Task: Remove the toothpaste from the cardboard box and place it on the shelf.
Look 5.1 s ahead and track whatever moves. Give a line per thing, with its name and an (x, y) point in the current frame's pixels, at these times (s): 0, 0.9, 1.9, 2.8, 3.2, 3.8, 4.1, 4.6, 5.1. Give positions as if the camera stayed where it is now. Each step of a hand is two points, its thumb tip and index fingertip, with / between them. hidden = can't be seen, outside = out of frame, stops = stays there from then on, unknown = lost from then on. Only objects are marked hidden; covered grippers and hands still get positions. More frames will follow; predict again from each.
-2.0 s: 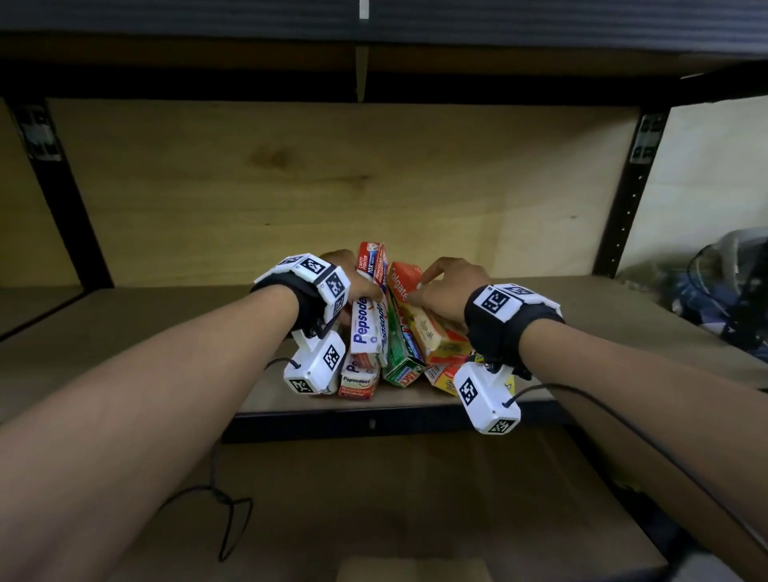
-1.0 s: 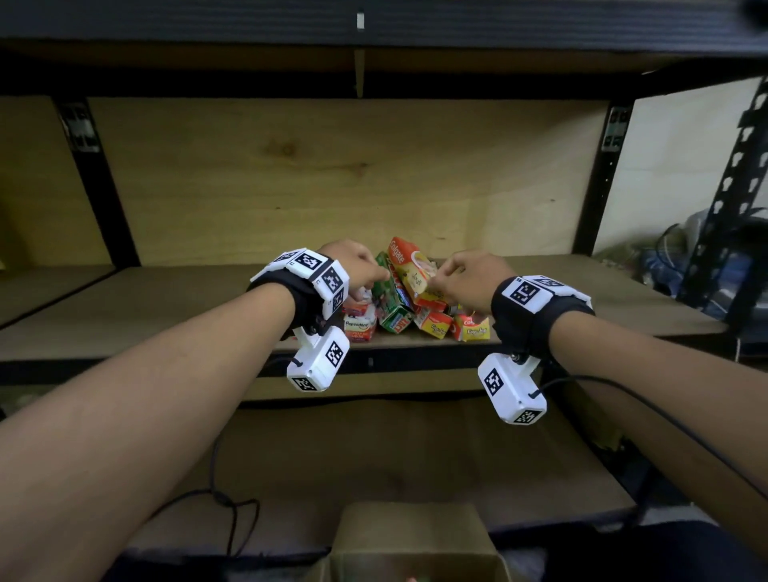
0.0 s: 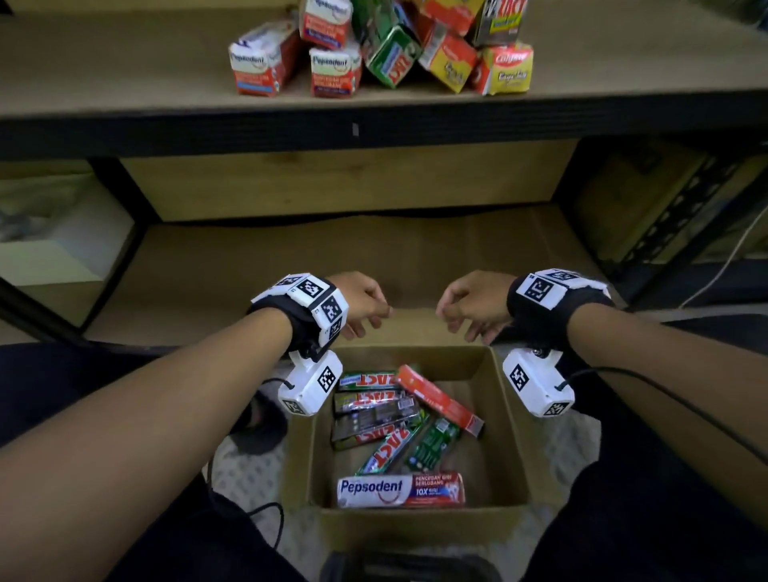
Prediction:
silver Zact toothpaste box: (376, 421) (376, 421) (391, 412) (384, 413) (378, 405) (369, 390) (367, 383) (366, 348) (348, 166)
red Colgate toothpaste box: (440, 400) (440, 400) (435, 410) (432, 416) (432, 409) (426, 395) (426, 380) (443, 351) (493, 182)
left hand: (392, 311)/(386, 314) (392, 399)/(385, 399) (390, 433)/(389, 414) (394, 402)/(379, 396) (390, 394)/(373, 390) (387, 377)/(366, 369) (385, 373)/(362, 361) (388, 344)/(361, 323) (377, 147)/(329, 130)
right hand: (442, 312)/(440, 320) (438, 406)/(447, 392) (431, 424)/(439, 401) (423, 421)/(432, 402) (424, 416)/(429, 395) (419, 401)/(426, 381) (418, 386)/(428, 365) (431, 358)/(445, 334) (470, 188)/(489, 164)

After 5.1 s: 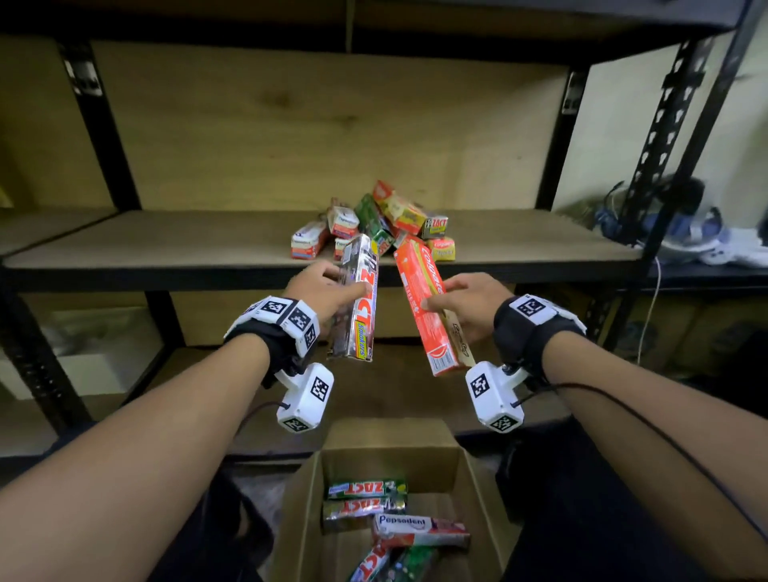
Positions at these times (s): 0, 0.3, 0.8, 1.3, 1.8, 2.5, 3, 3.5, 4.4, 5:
silver Zact toothpaste box: (355, 298) (347, 230) (356, 185) (364, 217) (372, 218) (367, 215) stops
red Colgate toothpaste box: (431, 305) (431, 227) (429, 187) (424, 207) stops
white Pepsodent toothpaste box: (421, 530) (421, 530) (421, 530) (421, 530) (421, 530) (421, 530) (421, 530) (421, 530) (421, 530) (406, 506)
left hand: (372, 287)/(347, 280) (363, 210)/(340, 214) (372, 164)/(346, 160) (379, 190)/(359, 190) (381, 189)/(359, 194) (389, 204)/(367, 210) (395, 306)/(380, 313) (381, 383)/(370, 390) (357, 499)/(357, 498) (360, 527)/(362, 504)
right hand: (418, 307)/(429, 297) (420, 221)/(431, 221) (414, 175)/(432, 183) (408, 194)/(431, 201) (406, 180)/(430, 201) (423, 186)/(436, 197) (425, 306)/(424, 313) (416, 380)/(414, 385) (416, 493)/(412, 493) (426, 544)/(416, 523)

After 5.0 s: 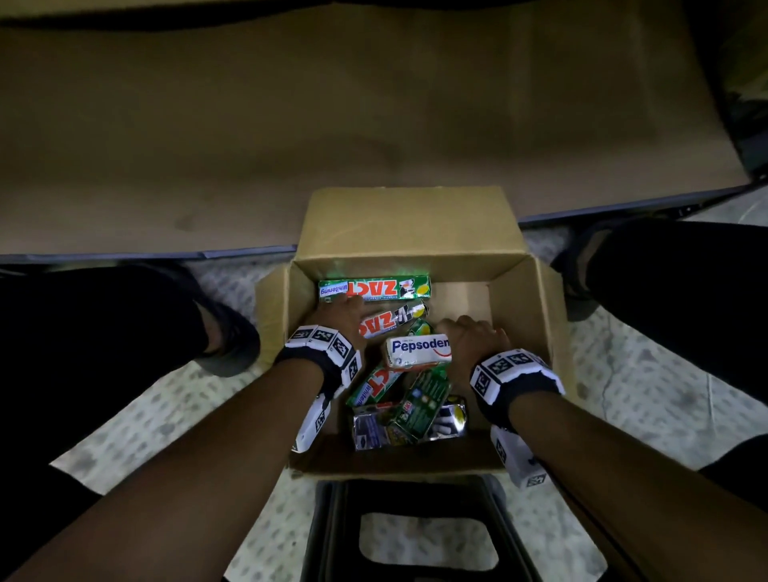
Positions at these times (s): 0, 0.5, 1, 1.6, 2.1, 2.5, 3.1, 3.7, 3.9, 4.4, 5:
silver Zact toothpaste box: (384, 320) (380, 340) (388, 340) (380, 353) (379, 345) (375, 337) (345, 310) hidden hidden hidden hidden
white Pepsodent toothpaste box: (432, 349) (440, 349) (451, 356) (441, 356) (443, 345) (441, 342) (467, 318) hidden hidden hidden hidden
left hand: (367, 338)/(367, 304) (379, 339)/(363, 336) (397, 348)/(365, 359) (399, 353)/(368, 351) (393, 349)/(362, 330) (392, 340)/(356, 312) (372, 318)/(311, 268) unknown
right hand: (453, 366)/(441, 333) (433, 364)/(447, 335) (438, 357)/(449, 333) (426, 352)/(437, 338) (433, 346)/(442, 330) (430, 344)/(440, 328) (468, 342)/(472, 311) unknown

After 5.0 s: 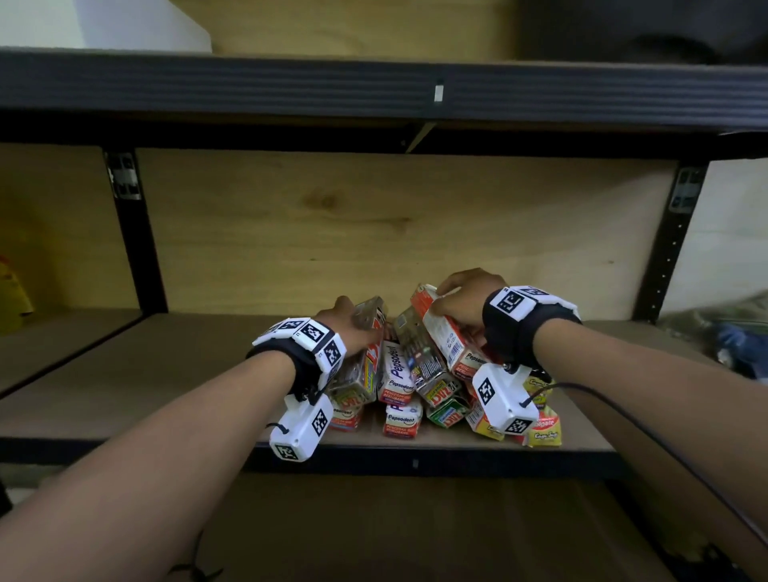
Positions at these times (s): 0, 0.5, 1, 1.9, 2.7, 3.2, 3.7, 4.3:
silver Zact toothpaste box: (359, 358) (364, 361) (360, 392) stops
white Pepsodent toothpaste box: (446, 335) (456, 352) (464, 363) stops
left hand: (382, 330)/(349, 314) (385, 329)/(359, 329) (399, 341)/(373, 345) outside outside outside outside outside
right hand: (429, 306)/(437, 302) (450, 313)/(457, 318) (470, 332)/(482, 338) outside outside unknown

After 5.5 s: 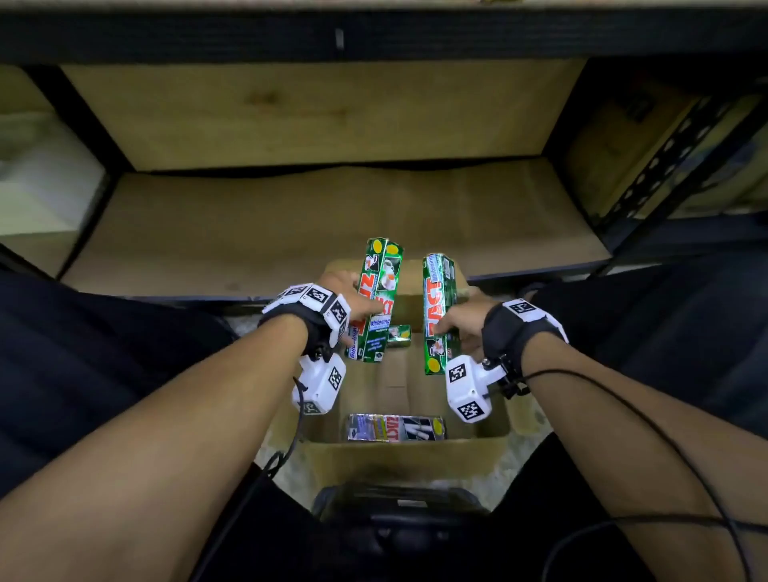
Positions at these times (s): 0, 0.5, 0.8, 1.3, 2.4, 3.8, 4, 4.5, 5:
green Zact toothpaste box: (374, 300) (377, 207) (371, 93) outside outside outside outside hidden hidden
green Zact toothpaste box: (439, 313) (470, 215) (526, 71) outside outside outside outside hidden hidden
left hand: (386, 308)/(381, 297) (394, 220)/(381, 207) (396, 108)/(373, 97) outside outside (366, 179)/(351, 191) (368, 234)/(358, 243) (359, 314)/(352, 318) (365, 355)/(360, 339)
right hand: (433, 332)/(445, 308) (465, 252)/(470, 216) (520, 119)/(526, 72) outside outside (470, 146)/(463, 158) (454, 200)/(448, 210) (434, 305)/(431, 311) (420, 386)/(422, 387)

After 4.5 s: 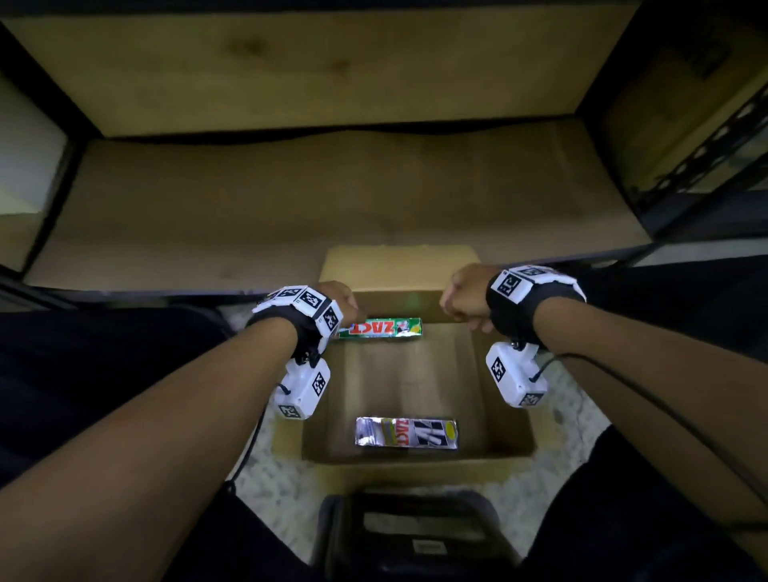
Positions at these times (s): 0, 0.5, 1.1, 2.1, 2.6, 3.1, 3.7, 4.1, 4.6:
green Zact whitening toothpaste box: (379, 328) (379, 328) (381, 331) (374, 355) (367, 380) (371, 385) (369, 383) (367, 369) (359, 336)
silver and purple Zact toothpaste box: (407, 433) (407, 433) (401, 430) (408, 436) (427, 383) (407, 384) (416, 377) (421, 362) (419, 342)
left hand: (366, 316)/(358, 320) (372, 353)/(366, 332) (379, 357)/(382, 319) (376, 368)/(365, 358) (370, 384)/(353, 380) (390, 391)/(359, 364) (384, 384)/(361, 367) (377, 372)/(360, 354) (372, 339)/(356, 317)
right hand: (455, 311)/(450, 315) (433, 388)/(434, 386) (418, 412)/(415, 396) (438, 437)/(428, 421) (427, 416)/(436, 401) (401, 389)/(422, 368) (406, 380)/(417, 367) (408, 366)/(420, 354) (400, 344)/(415, 325)

